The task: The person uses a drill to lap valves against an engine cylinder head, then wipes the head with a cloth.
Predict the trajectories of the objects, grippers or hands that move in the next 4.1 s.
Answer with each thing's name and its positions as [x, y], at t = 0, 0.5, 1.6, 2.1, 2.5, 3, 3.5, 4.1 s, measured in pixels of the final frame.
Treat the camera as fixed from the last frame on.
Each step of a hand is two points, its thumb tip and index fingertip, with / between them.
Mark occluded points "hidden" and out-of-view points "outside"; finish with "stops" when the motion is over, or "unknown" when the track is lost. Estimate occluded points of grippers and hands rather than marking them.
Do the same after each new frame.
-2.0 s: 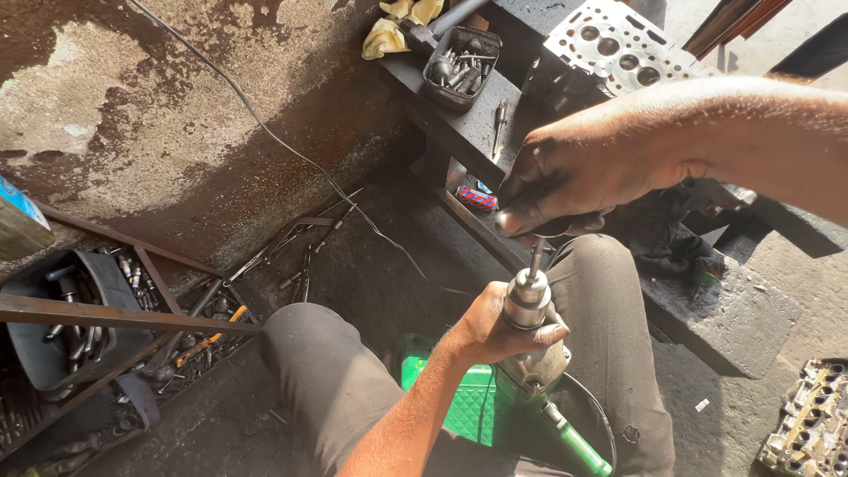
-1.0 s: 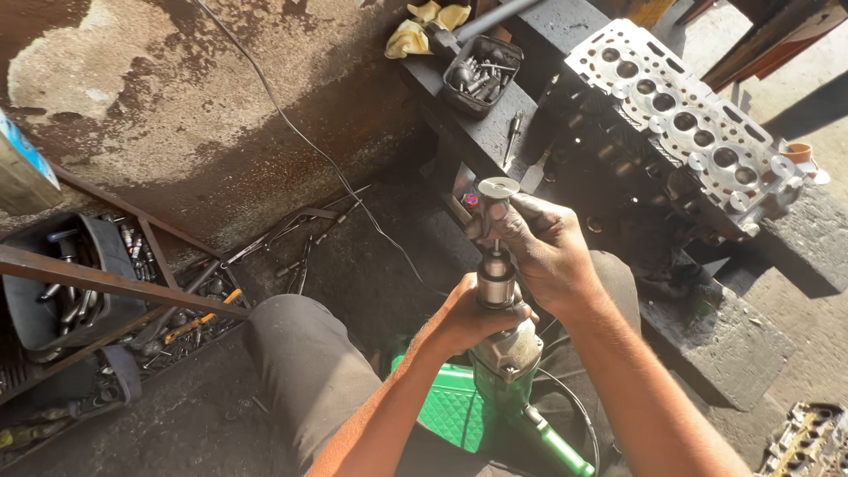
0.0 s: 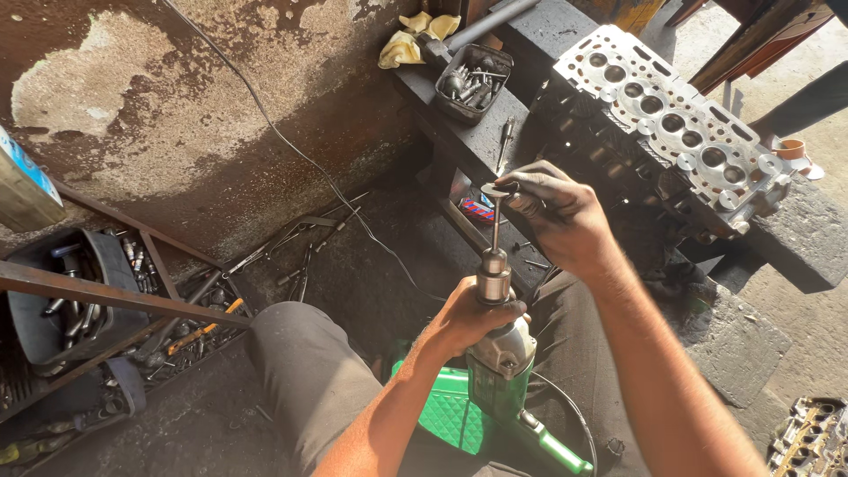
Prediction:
green and silver electric drill: [501, 358] [506, 354] [500, 347] [492, 339] [456, 302] [431, 298] [441, 298] [443, 300]
steel engine valve: [497, 212] [499, 214] [490, 199] [482, 194] [392, 162] [338, 170] [378, 157] [398, 154]
small dark piece of sandpaper: [510, 189] [502, 188] [493, 204] [498, 186] hidden hidden hidden hidden
left hand: [523, 309]/[516, 309] [528, 307]/[518, 304] [517, 298]/[512, 292] [508, 289]/[503, 288] [444, 246]/[453, 254] [406, 232]/[409, 241] [431, 223]/[425, 225] [450, 223]/[440, 218]
right hand: [507, 206]/[499, 184] [511, 209]/[495, 182] [492, 191]/[474, 199] [507, 183]/[505, 178] [532, 404]/[511, 330] [503, 327]/[483, 278] [480, 336]/[473, 286] [471, 345]/[474, 283]

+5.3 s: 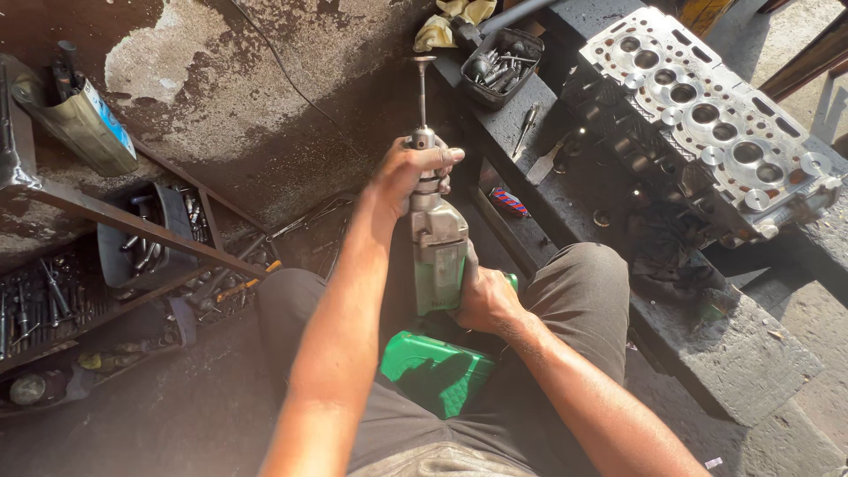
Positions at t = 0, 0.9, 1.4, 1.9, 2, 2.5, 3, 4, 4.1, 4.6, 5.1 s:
green and silver electric drill: [439, 245] [453, 237] [450, 234] [457, 235] [454, 235] [468, 252] [499, 251] [511, 273] [514, 272] [518, 276] [527, 272]
steel engine valve: [423, 87] [424, 91] [423, 77] [440, 73] [428, 74] [400, 80] [457, 117] [512, 130] [519, 134] [546, 160] [568, 187]
left hand: [453, 153]/[441, 157] [463, 149]/[449, 158] [460, 143]/[448, 150] [465, 147]/[461, 140] [463, 154]/[452, 143] [461, 168]/[451, 161] [505, 193]/[500, 177] [516, 228]/[511, 212] stops
right hand: [452, 306]/[469, 236] [481, 302]/[492, 236] [480, 293]/[487, 229] [474, 285]/[493, 232] [476, 290]/[492, 233] [498, 332]/[536, 237] [471, 276]/[504, 218] [490, 136]/[479, 129] [501, 142]/[489, 131] [538, 186]/[528, 177] [591, 179]/[563, 172]

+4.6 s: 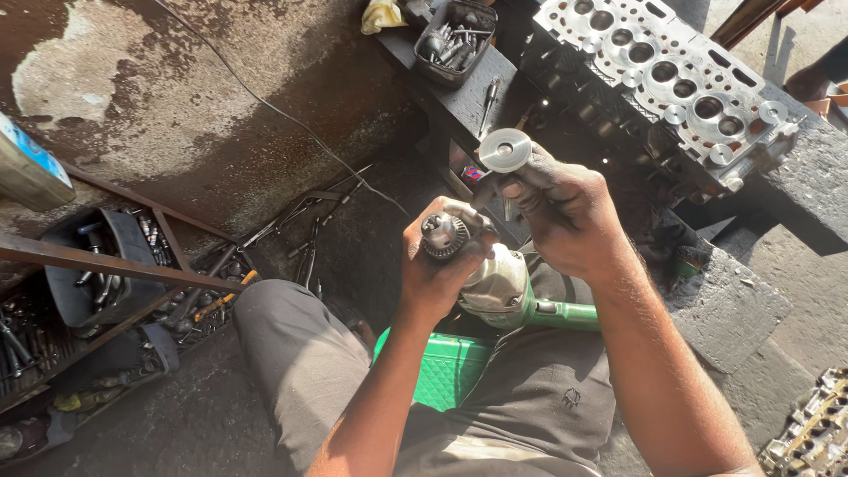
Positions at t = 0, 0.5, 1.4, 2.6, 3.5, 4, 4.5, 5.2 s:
green and silver electric drill: [494, 285] [502, 281] [505, 280] [506, 289] [499, 299] [481, 307] [476, 302] [428, 282]
steel engine valve: [506, 159] [532, 186] [685, 129] hidden hidden hidden hidden hidden
steel engine valve: hidden hidden hidden hidden [454, 108] [389, 176] [382, 172] [330, 144]
left hand: [487, 238]/[478, 224] [490, 240]/[480, 224] [483, 236]/[475, 222] [492, 244]/[483, 232] [492, 239]/[479, 238] [473, 243]/[462, 242] [453, 223]/[446, 224] [397, 196]/[389, 195]
right hand: [502, 188]/[491, 180] [555, 177]/[526, 171] [678, 154]/[687, 121] [582, 140]/[584, 115] [454, 169]/[448, 115] [407, 229]/[392, 205] [468, 248]/[438, 193] [487, 324]/[470, 266]

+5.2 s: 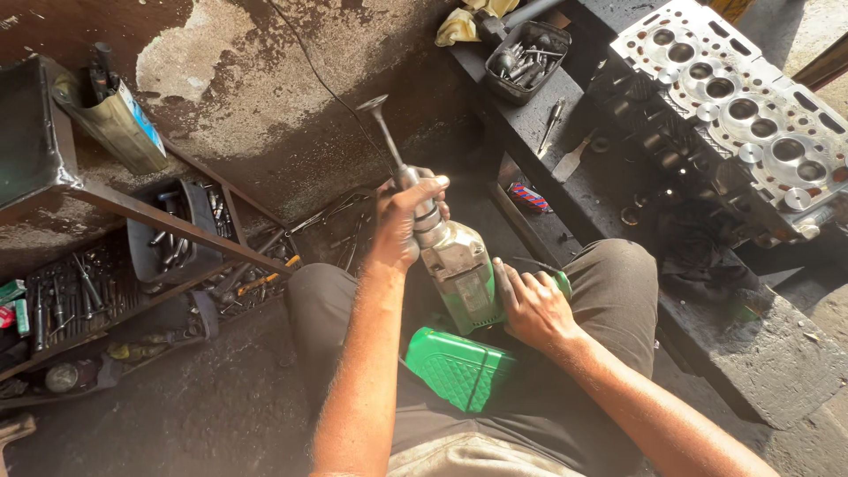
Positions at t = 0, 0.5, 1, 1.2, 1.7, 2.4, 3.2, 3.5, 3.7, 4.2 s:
green and silver electric drill: [458, 269] [462, 268] [462, 270] [464, 270] [464, 271] [488, 320] [493, 330] [490, 330] [491, 329] [495, 321]
steel engine valve: [384, 129] [406, 117] [413, 120] [418, 117] [415, 113] [459, 179] [449, 192] [445, 200] [440, 200] [463, 184]
left hand: [440, 182]/[432, 181] [453, 175]/[447, 175] [467, 179]/[455, 187] [472, 179]/[460, 178] [456, 216]/[462, 207] [479, 256]/[486, 262] [468, 245]/[477, 239] [476, 246]/[475, 244] [477, 251]/[469, 251] [491, 262]/[495, 268]
right hand: [511, 319]/[500, 259] [503, 323]/[501, 260] [501, 325]/[502, 265] [499, 325]/[501, 263] [502, 332]/[503, 264] [557, 408]/[547, 375] [559, 411]/[550, 383] [555, 401]/[544, 360] [559, 399]/[546, 359] [565, 402]/[552, 369]

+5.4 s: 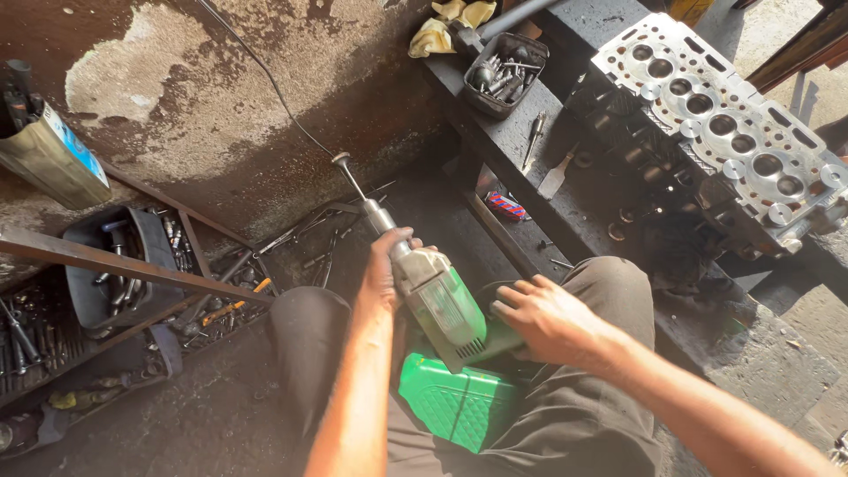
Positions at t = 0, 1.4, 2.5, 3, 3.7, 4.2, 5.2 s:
green and silver electric drill: [435, 294] [479, 332] [483, 335] stops
steel engine valve: [351, 176] [430, 194] [452, 195] stops
left hand: [404, 232]/[412, 244] [463, 271]/[465, 271] [479, 279]/[488, 287] [477, 280]/[486, 277] [481, 279]/[464, 243] [484, 282]/[476, 283] [484, 282]/[465, 267]
right hand: [522, 361]/[497, 311] [568, 186]/[551, 181] [436, 205]/[440, 198] [441, 210]/[442, 203] [442, 202]/[441, 193] [439, 192]/[439, 204] [436, 198]/[442, 200]

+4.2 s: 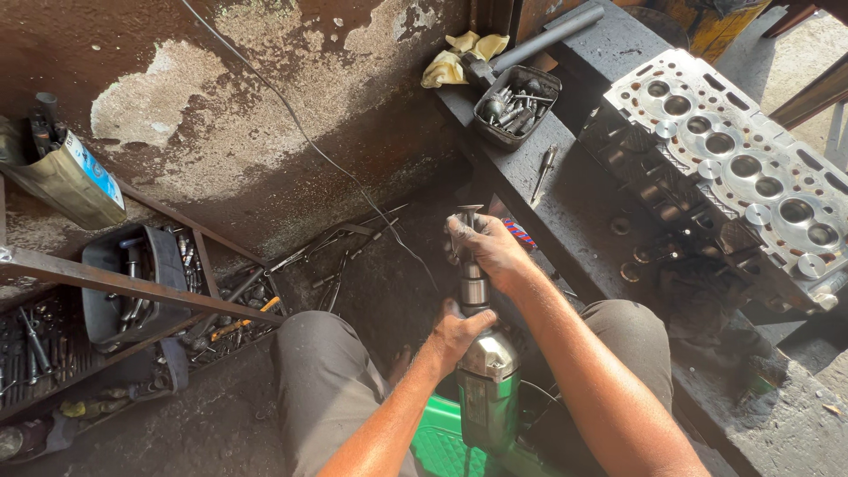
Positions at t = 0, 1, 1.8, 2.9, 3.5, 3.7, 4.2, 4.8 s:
left hand: [492, 316]/[482, 314] [492, 317]/[473, 297] [489, 315]/[470, 288] [496, 317]/[481, 309] [496, 319]/[483, 302] stops

